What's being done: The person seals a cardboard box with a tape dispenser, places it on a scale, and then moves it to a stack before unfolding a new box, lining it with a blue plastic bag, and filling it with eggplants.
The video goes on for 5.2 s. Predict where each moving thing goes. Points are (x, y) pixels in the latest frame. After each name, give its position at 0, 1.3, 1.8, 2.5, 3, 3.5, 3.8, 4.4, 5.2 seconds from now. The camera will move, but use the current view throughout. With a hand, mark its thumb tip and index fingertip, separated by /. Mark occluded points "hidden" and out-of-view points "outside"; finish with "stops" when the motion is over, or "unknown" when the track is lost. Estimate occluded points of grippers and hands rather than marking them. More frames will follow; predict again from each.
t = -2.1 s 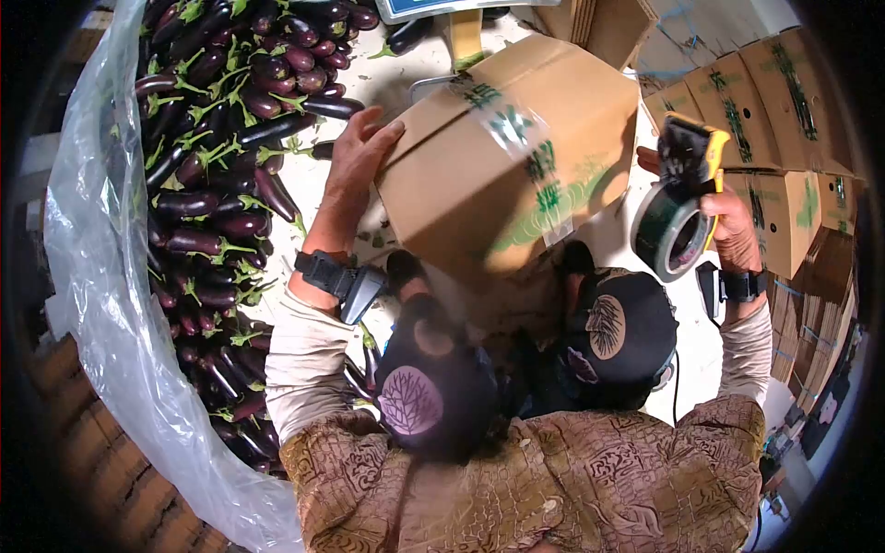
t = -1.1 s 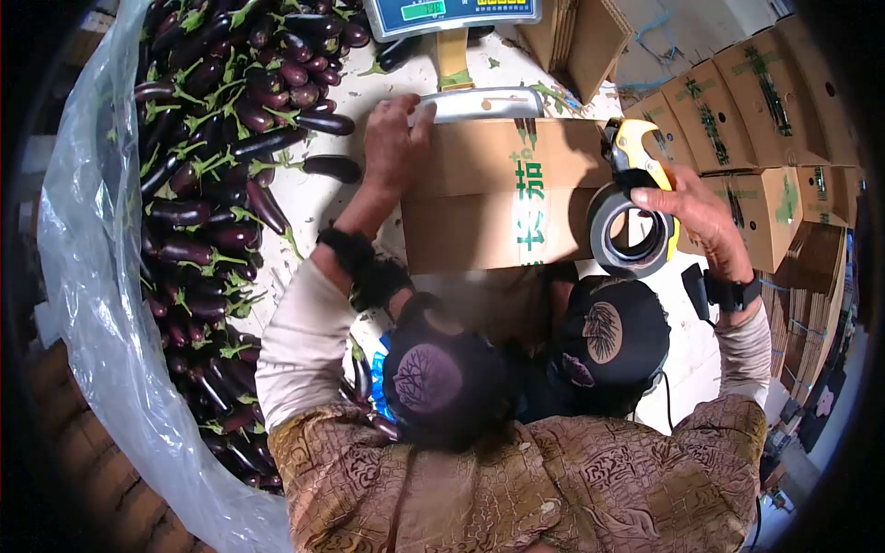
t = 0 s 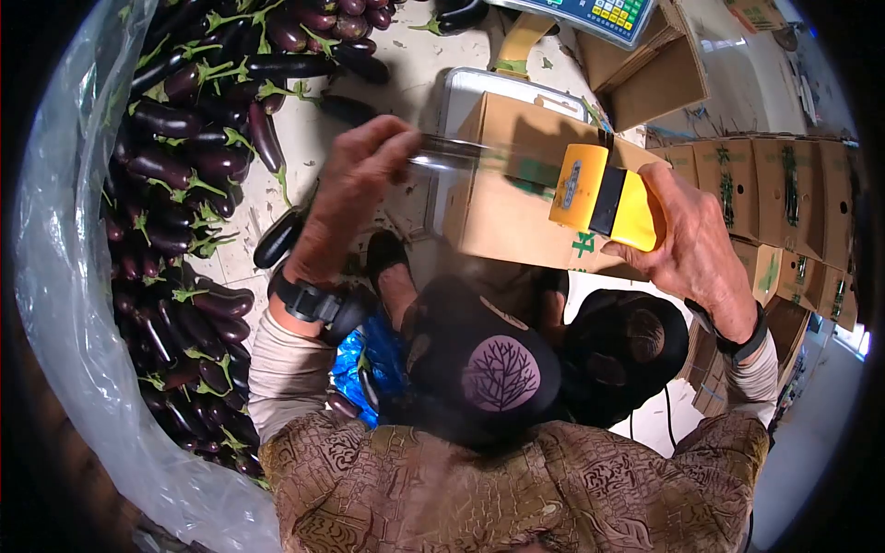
taped cardboard box with green print: (539, 187) (530, 182) (529, 185) (566, 192) (593, 201) (576, 200) (532, 193) (519, 191) (531, 193)
yellow tape dispenser with tape roll: (606, 198) (544, 176) (562, 174) (647, 204) (702, 235) (670, 243) (628, 250) (621, 260) (623, 230)
left hand: (420, 141)/(421, 154) (451, 163)/(449, 162) (449, 134)/(448, 129) (520, 120)/(501, 84) (526, 110)/(496, 78) (507, 103)/(488, 72) (477, 88)/(445, 85) (466, 83)/(435, 93) (474, 86)/(452, 90)
right hand: (624, 245)/(639, 182) (582, 210)/(587, 161) (594, 207)/(597, 158) (657, 237)/(673, 196) (698, 258)/(712, 232) (661, 257)/(679, 238) (624, 262)/(639, 240) (617, 269)/(627, 254) (605, 229)/(609, 224)

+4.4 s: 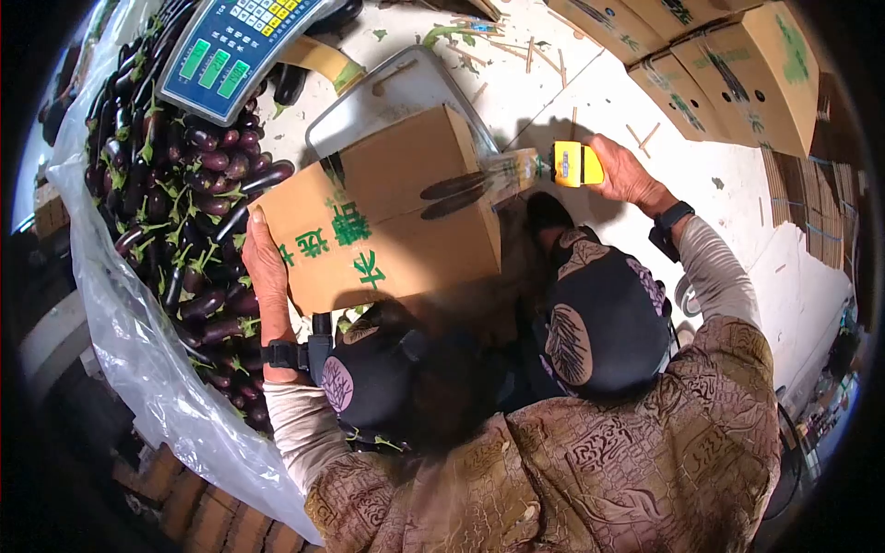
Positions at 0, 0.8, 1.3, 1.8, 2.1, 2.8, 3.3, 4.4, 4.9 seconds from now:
taped cardboard box with green print: (376, 214) (378, 213) (418, 207) (432, 206) (440, 209) (432, 217) (435, 191) hidden hidden
yellow tape dispenser with tape roll: (575, 165) (534, 141) (582, 205) stops
left hand: (252, 212)/(267, 211) (252, 216)/(268, 204) (273, 216)/(312, 197) (297, 203)/(328, 175) (304, 205)/(332, 178) (365, 205)/(332, 157) (317, 183)/(291, 150) (794, 53)/(782, 76) (799, 75)/(764, 32)
right hand: (578, 177)/(587, 148) (514, 156)/(514, 148) (561, 147)/(567, 122) (538, 99)/(503, 105) (529, 130)/(506, 142) (469, 160)/(461, 89) (540, 177)/(515, 174) unknown

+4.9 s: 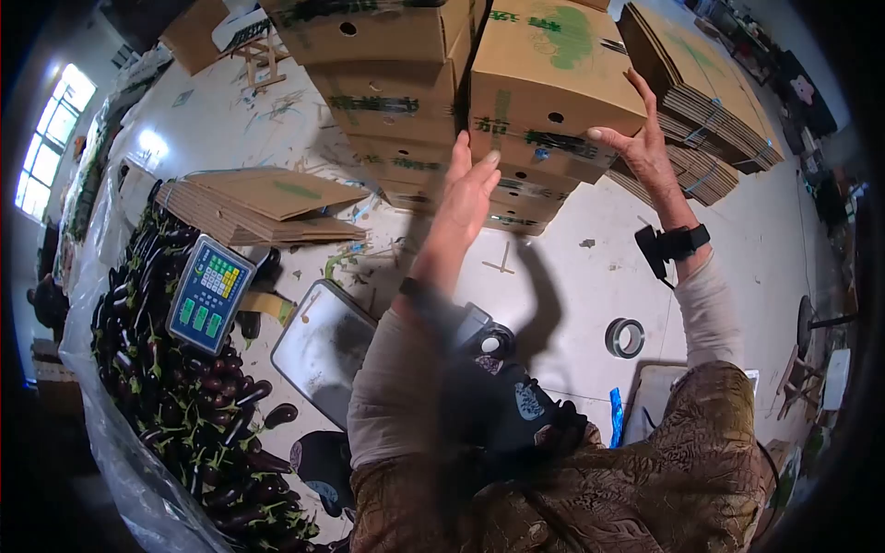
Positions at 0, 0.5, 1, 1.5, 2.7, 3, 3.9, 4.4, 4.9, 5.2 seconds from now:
taped cardboard box with green print: (553, 80) (549, 96) (373, 3) stops
folding cardboard box: (277, 191) (277, 191) (277, 191) (277, 191) (252, 192) (264, 184) (354, 201) (360, 205) (422, 139) (324, 280)
left hand: (483, 155)/(467, 142) (393, 274)/(402, 260) (387, 337)/(390, 326) (378, 368)/(380, 360) (385, 367)/(382, 356) (389, 367)/(388, 357) (386, 357)/(386, 348) (358, 361)/(361, 349) (321, 417)/(321, 392) (253, 522)/(242, 491)
right hand: (593, 131)/(628, 75) (586, 132)/(630, 97) (476, 182)/(472, 175) (537, 205)/(534, 201) (267, 231)/(275, 228) (270, 214)/(271, 208) (398, 233)/(392, 217) (378, 226)/(374, 213) (520, 234)/(515, 197) (337, 423)/(326, 387)

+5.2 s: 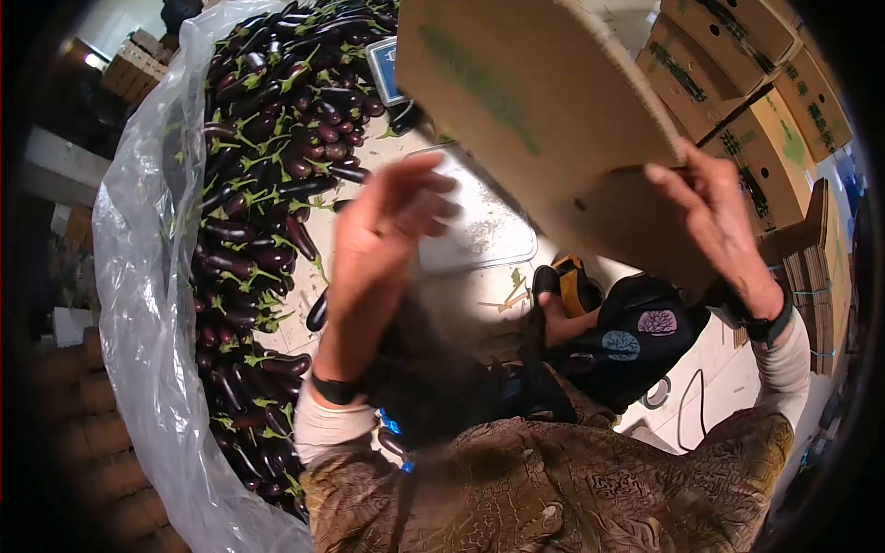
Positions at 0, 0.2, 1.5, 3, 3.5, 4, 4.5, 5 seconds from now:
folding cardboard box: (553, 131) (501, 174) (493, 209) (495, 195) (498, 183) (487, 197) (500, 197) (482, 198)
left hand: (428, 191)/(437, 160) (347, 144)/(353, 126) (364, 160)/(348, 163) (380, 205)/(404, 177) (423, 164)/(401, 145) (378, 141)/(391, 138) (423, 146)/(420, 128) (394, 129)/(412, 129)
right hand: (660, 173)/(658, 151) (580, 211)/(586, 202) (523, 129)/(540, 135) (483, 219)/(453, 180) (553, 114)/(555, 82) (519, 218)/(500, 160) (562, 139)/(563, 136) (530, 152)/(556, 147)

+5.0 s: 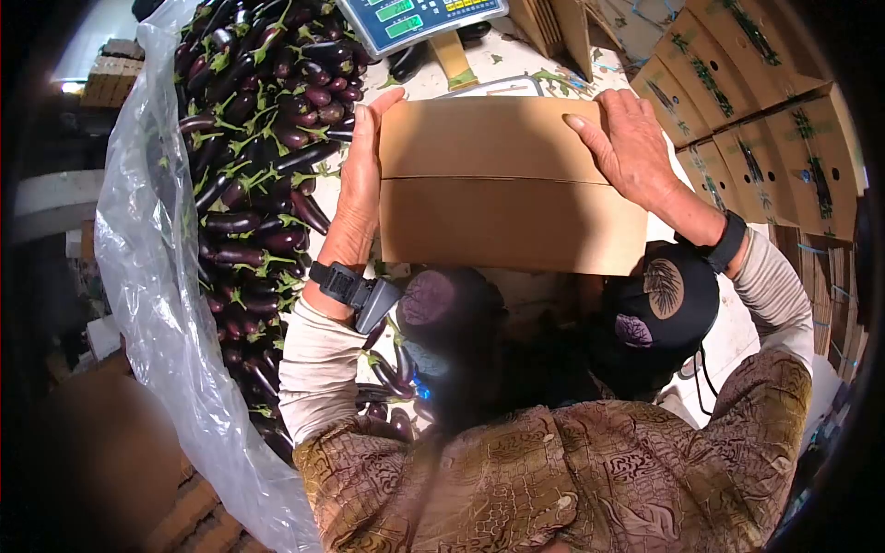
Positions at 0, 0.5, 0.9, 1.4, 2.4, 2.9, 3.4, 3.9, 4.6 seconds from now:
yellow tape dispenser with tape roll: (615, 250) (615, 250) (628, 253) (627, 247) (705, 137) (634, 62) (517, 124) (455, 152) (427, 183)
folding cardboard box: (509, 182) (523, 186) (520, 189) (518, 190) (514, 178) (493, 180) (473, 185) (435, 216) (435, 216)
left hand: (378, 107)/(405, 97) (397, 115)/(399, 107) (402, 109)/(401, 107) (406, 105)/(404, 104) (398, 110)/(398, 104) (398, 113)/(394, 103) (394, 111)/(391, 101) (382, 131)/(421, 140) (305, 161)/(320, 171)
right hand: (572, 123)/(605, 111) (656, 122)/(641, 121) (641, 266)/(649, 245) (616, 263)/(632, 259) (764, 140)/(708, 106) (697, 118)/(637, 73) (561, 188)/(566, 95) (524, 194)/(524, 112) (515, 220)/(523, 135)

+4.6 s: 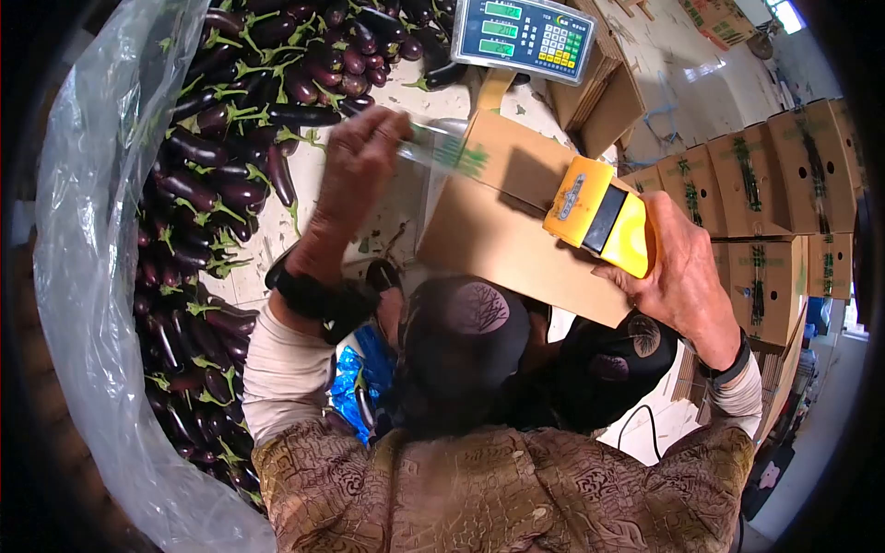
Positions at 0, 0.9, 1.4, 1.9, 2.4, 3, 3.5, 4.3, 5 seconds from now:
yellow tape dispenser with tape roll: (602, 217) (574, 199) (577, 202) (577, 198) (660, 284) (656, 274) (657, 278) (642, 289) (629, 266)
folding cardboard box: (526, 221) (522, 219) (514, 217) (531, 227) (573, 226) (543, 221) (536, 222) (552, 223) (580, 228)
left hand: (402, 119)/(407, 139) (444, 173)/(438, 179) (446, 146)/(447, 138) (502, 128)/(501, 108) (526, 134)/(541, 110) (648, 231)/(654, 234) (648, 227)/(655, 237) (653, 237)/(653, 234) (648, 237)/(656, 233)
right hand: (601, 267)/(640, 210) (590, 237)/(610, 193) (585, 238)/(606, 192) (604, 237)/(623, 189) (672, 303)/(687, 274) (664, 289)/(681, 263) (659, 299)/(677, 271) (637, 305)/(653, 283) (618, 273)/(619, 267)

